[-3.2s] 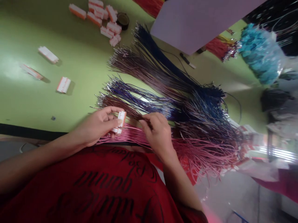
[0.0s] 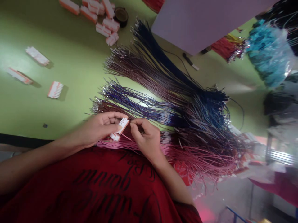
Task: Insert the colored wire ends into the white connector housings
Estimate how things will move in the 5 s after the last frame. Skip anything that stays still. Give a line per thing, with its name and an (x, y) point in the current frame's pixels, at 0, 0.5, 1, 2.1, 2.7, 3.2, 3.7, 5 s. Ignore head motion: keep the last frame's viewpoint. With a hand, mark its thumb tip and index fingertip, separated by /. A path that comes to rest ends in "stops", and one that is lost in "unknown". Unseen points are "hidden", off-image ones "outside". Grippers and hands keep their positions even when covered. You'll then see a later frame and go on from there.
white and orange connector housing: (123, 125) (123, 126) (126, 125) (127, 115) (127, 116) (129, 118) (124, 114) (131, 140)
white and orange connector housing: (115, 136) (115, 138) (119, 136) (123, 127) (122, 127) (121, 130) (120, 130) (116, 153)
pink wire: (129, 138) (134, 138) (137, 139) (137, 125) (137, 126) (138, 131) (135, 126) hidden
purple wire: hidden hidden (153, 116) (139, 116) (139, 117) (138, 118) (134, 121) hidden
left hand: (126, 130)/(127, 119) (126, 133)/(126, 120) (132, 130)/(132, 119) (132, 118)/(130, 108) (131, 119)/(131, 110) (135, 118)/(133, 111) (131, 119)/(126, 107) (133, 145)/(133, 132)
right hand: (131, 123)/(127, 127) (152, 115)/(148, 119) (152, 117)/(146, 118) (144, 117)/(141, 118) (144, 119)/(142, 121) (144, 118)/(140, 123) (138, 119)/(142, 126) (186, 112)/(185, 115)

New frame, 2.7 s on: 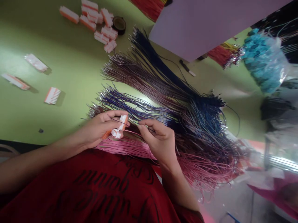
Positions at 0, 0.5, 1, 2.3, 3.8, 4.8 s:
white and orange connector housing: (123, 122) (125, 124) (119, 121) (125, 148) (124, 126) (122, 113)
white and orange connector housing: (117, 133) (116, 137) (115, 137) (110, 161) (114, 139) (114, 128)
pink wire: (133, 133) (133, 138) (130, 133) hidden hidden (138, 130)
purple wire: (135, 124) (134, 125) (130, 128) hidden hidden hidden
purple wire: hidden hidden hidden (175, 134) (131, 124) hidden
left hand: (127, 125)/(127, 116) (130, 125)/(129, 117) (127, 126)/(122, 113) (128, 153)/(128, 139) (133, 127)/(129, 120) (130, 113)/(125, 108)
right hand: (140, 125)/(137, 127) (140, 124)/(136, 129) (134, 126)/(137, 133) (179, 121)/(178, 124) (132, 125)/(131, 129) (188, 95)/(185, 95)

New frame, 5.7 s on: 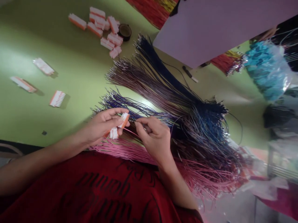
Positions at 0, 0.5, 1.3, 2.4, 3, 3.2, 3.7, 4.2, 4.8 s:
pink wire: (133, 133) (131, 133) hidden (142, 135) (143, 136) (143, 136) (144, 135) (134, 130) (130, 128)
gray-brown wire: hidden hidden hidden (165, 92) (218, 102) (151, 92) (179, 84) (135, 121) (130, 120)
right hand: (138, 121)/(133, 125) (133, 122)/(129, 128) (130, 122)/(127, 127) (167, 91)/(163, 89) (223, 91)/(215, 93) (160, 100)/(153, 100) (177, 83)/(172, 86) (140, 122)/(135, 124) (136, 121)/(132, 128)

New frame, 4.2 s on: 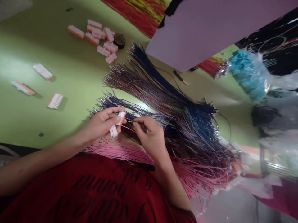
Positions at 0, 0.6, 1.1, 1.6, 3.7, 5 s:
pink wire: (130, 129) (126, 128) (127, 128) hidden (140, 133) hidden
gray-brown wire: (131, 121) (127, 120) (128, 119) (125, 119) hidden hidden
dark blue wire: hidden hidden hidden hidden (190, 64) (129, 119)
right hand: (136, 122)/(132, 124) (132, 121)/(128, 128) (129, 119)/(127, 129) (127, 119)/(122, 125) (190, 82)/(185, 84) (134, 119)/(130, 125)

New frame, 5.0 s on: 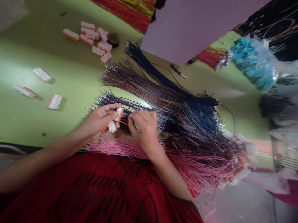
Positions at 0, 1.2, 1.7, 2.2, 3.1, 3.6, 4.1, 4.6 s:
white and orange connector housing: (119, 114) (120, 116) (121, 115) (149, 126) (264, 170) stops
white and orange connector housing: (112, 126) (112, 128) (113, 128) (103, 113) (89, 111) (93, 112) (102, 116) (108, 130)
white and orange connector housing: (105, 129) hidden hidden (95, 123) (78, 128) (82, 129) (87, 136) (92, 141)
pink wire: hidden hidden hidden hidden hidden hidden (110, 174) (120, 137)
left hand: (124, 113)/(121, 107) (125, 114)/(121, 109) (125, 113)/(122, 108) (107, 103)/(109, 106) (94, 111)/(93, 109) (97, 111)/(92, 108) (105, 119)/(102, 115) (113, 133)/(110, 123)
right hand: (131, 116)/(128, 122) (125, 116)/(122, 123) (122, 121)/(122, 121) unknown

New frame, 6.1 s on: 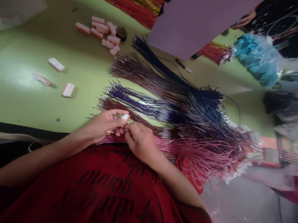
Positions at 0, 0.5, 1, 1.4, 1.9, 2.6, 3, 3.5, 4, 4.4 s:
white and orange connector housing: (125, 119) (125, 118) (125, 114) (126, 115) (126, 115) (125, 119) (125, 115) (126, 115) (131, 115) (127, 107)
white and orange connector housing: (109, 133) (110, 128) (109, 126) (110, 126) (112, 116) (112, 119) (111, 116) (111, 115) (118, 115) (113, 119)
pink wire: (129, 125) (131, 128) (136, 131) (137, 135) (135, 133) (135, 136) (135, 134) (136, 138) (137, 135) (139, 128)
purple wire: hidden hidden hidden hidden hidden hidden hidden (143, 111) (145, 120) (137, 109)
left hand: (132, 122)/(128, 114) (132, 121)/(128, 113) (130, 115)/(127, 110) (132, 117)/(129, 110) (130, 118)/(129, 111) (129, 120)/(130, 114) (129, 117)/(129, 112) (131, 117)/(129, 112) (137, 116)/(132, 112) (134, 107)/(130, 102)
right hand: (128, 129)/(124, 134) (127, 123)/(128, 124) (136, 118)/(131, 121) (138, 115)/(133, 119) (135, 116)/(133, 121) (133, 116)/(132, 121) (131, 114)/(132, 118) (141, 112)/(139, 117) (148, 117)/(147, 119) (141, 109)/(138, 112)

